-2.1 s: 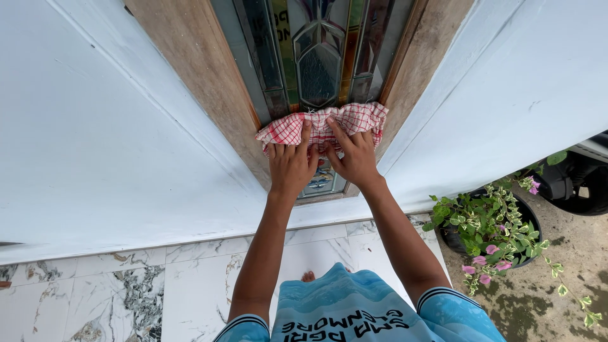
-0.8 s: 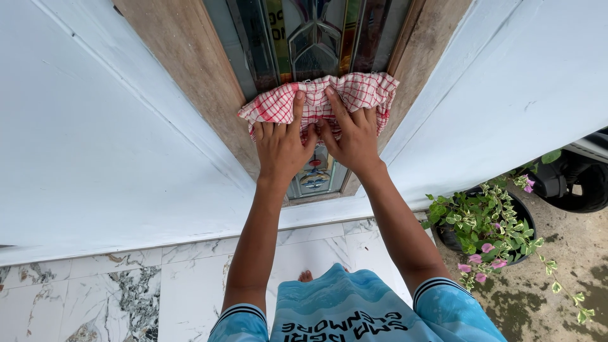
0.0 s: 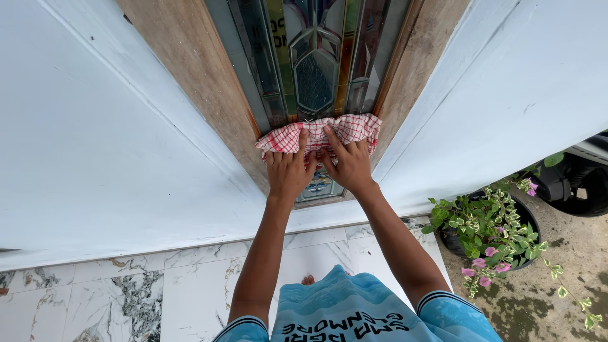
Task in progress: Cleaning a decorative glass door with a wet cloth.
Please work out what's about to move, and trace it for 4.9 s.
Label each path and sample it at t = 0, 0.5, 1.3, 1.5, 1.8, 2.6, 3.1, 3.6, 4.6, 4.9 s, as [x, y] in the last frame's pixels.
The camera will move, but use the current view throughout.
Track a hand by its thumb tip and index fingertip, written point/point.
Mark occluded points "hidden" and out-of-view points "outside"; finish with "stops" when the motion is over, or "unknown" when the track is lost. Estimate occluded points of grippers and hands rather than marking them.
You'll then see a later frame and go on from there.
red and white checkered cloth: [319, 134] [318, 131] [318, 111] [318, 117] [319, 126] [319, 141] [319, 115] [319, 109] [319, 138] [319, 139]
left hand: [313, 155]/[304, 131] [314, 151]/[300, 124] [315, 133]/[300, 103] [315, 139]/[301, 111] [315, 150]/[304, 122] [315, 159]/[307, 135] [315, 138]/[302, 110] [318, 132]/[302, 104] [316, 156]/[306, 133] [315, 157]/[302, 134]
right hand: [323, 153]/[328, 127] [319, 148]/[329, 120] [318, 129]/[329, 100] [318, 135]/[328, 107] [319, 143]/[327, 118] [322, 156]/[326, 134] [323, 133]/[329, 107] [320, 125]/[327, 100] [320, 153]/[326, 131] [323, 158]/[332, 133]

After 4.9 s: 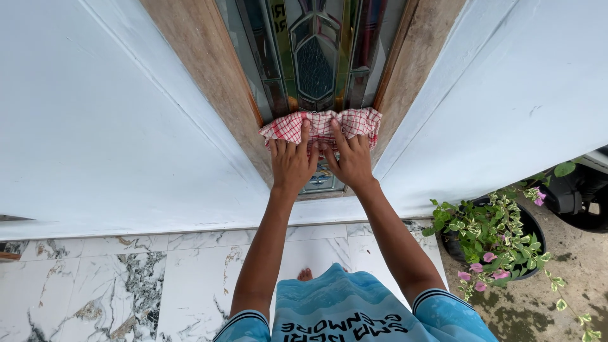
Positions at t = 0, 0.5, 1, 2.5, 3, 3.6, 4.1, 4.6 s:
red and white checkered cloth: [321, 127] [289, 157] [174, 281] outside outside outside outside outside
left hand: [317, 145]/[305, 120] [286, 177]/[269, 157] [188, 297]/[155, 294] outside outside outside outside outside
right hand: [324, 146]/[334, 122] [298, 171]/[300, 148] [190, 290]/[173, 275] outside outside outside outside outside

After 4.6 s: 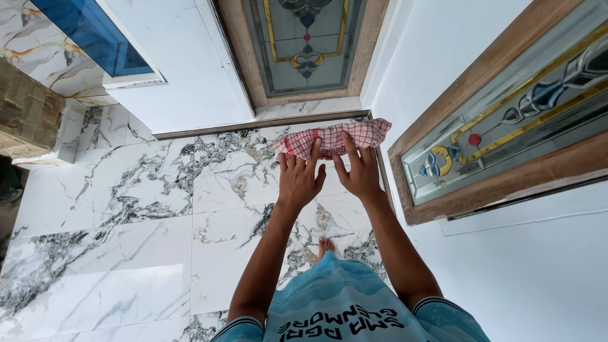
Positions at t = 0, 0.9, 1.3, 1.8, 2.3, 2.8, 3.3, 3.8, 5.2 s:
red and white checkered cloth: [333, 140] [372, 25] [423, 37] [482, 97] [518, 103] [527, 113] [560, 95] [588, 73] [551, 103]
left hand: [323, 167]/[317, 140] [356, 50]/[360, 18] [399, 59]/[413, 28] [449, 107]/[483, 80] [481, 113]/[519, 88] [491, 122]/[532, 95] [522, 102]/[566, 76] [543, 87]/[596, 53] [520, 107]/[557, 84]
right hand: [335, 156]/[345, 132] [369, 41]/[384, 18] [412, 51]/[434, 32] [461, 109]/[495, 99] [493, 114]/[533, 104] [505, 120]/[544, 114] [537, 103]/[579, 98] [563, 82]/outside [531, 110]/[572, 108]

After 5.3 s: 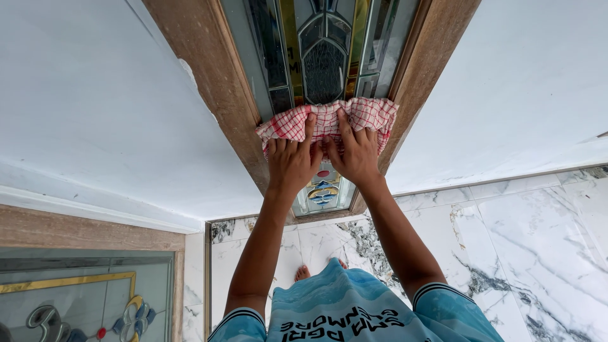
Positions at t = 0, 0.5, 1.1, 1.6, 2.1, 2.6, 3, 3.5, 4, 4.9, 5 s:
red and white checkered cloth: [328, 122] [327, 115] [327, 138] [326, 140] [325, 120] [325, 126] [325, 139] [325, 143] [326, 115] [326, 137] [325, 141]
left hand: [320, 146]/[311, 117] [321, 138]/[311, 109] [321, 155]/[314, 131] [317, 159]/[312, 133] [320, 140]/[308, 113] [321, 145]/[308, 120] [320, 155]/[310, 133] [321, 159]/[310, 137] [322, 138]/[308, 108] [323, 154]/[311, 132] [322, 157]/[311, 135]
right hand: [327, 139]/[342, 111] [326, 133]/[342, 103] [328, 151]/[337, 129] [337, 154]/[336, 131] [335, 138]/[340, 110] [334, 142]/[338, 117] [333, 152]/[336, 131] [330, 155]/[337, 134] [333, 134]/[339, 105] [332, 153]/[335, 130] [333, 157]/[335, 134]

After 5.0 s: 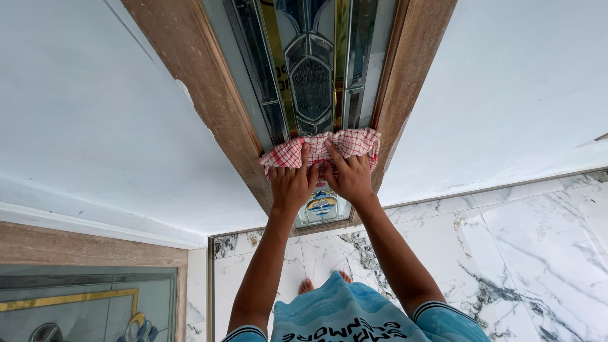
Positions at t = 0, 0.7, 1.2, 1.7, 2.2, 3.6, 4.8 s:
red and white checkered cloth: [319, 150] [319, 130] [317, 121] [319, 139] [318, 135] [319, 144] [323, 115]
left hand: [317, 166]/[306, 145] [318, 153]/[301, 125] [316, 145]/[299, 117] [318, 163]/[303, 138] [318, 155]/[302, 129] [321, 166]/[305, 141] [319, 132]/[309, 104]
right hand: [327, 165]/[328, 143] [325, 148]/[331, 120] [327, 142]/[331, 112] [327, 157]/[330, 131] [325, 153]/[331, 126] [325, 162]/[329, 137] [326, 135]/[345, 104]

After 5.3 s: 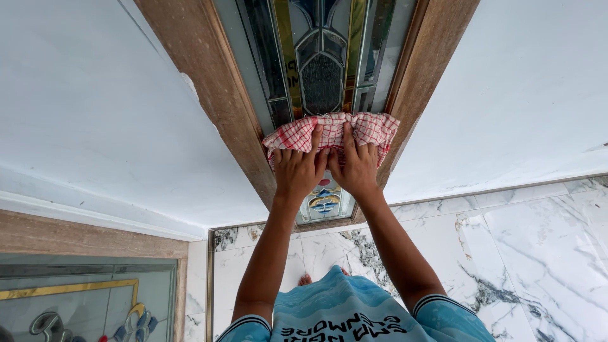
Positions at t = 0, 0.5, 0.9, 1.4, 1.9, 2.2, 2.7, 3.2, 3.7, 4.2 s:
red and white checkered cloth: [331, 134] [330, 147] [328, 135] [328, 115] [327, 137] [327, 146] [326, 131] [327, 118] [327, 132] [328, 131]
left hand: [327, 151]/[319, 128] [326, 163]/[316, 142] [324, 152]/[314, 128] [325, 138]/[310, 108] [323, 156]/[312, 131] [324, 165]/[312, 141] [324, 151]/[308, 124] [326, 140]/[307, 109] [325, 153]/[310, 128] [327, 150]/[312, 123]
right hand: [333, 151]/[349, 124] [332, 164]/[345, 138] [331, 154]/[346, 125] [333, 141]/[345, 104] [331, 157]/[342, 128] [332, 166]/[339, 138] [332, 153]/[342, 121] [332, 141]/[343, 108] [331, 153]/[341, 124] [332, 151]/[344, 121]

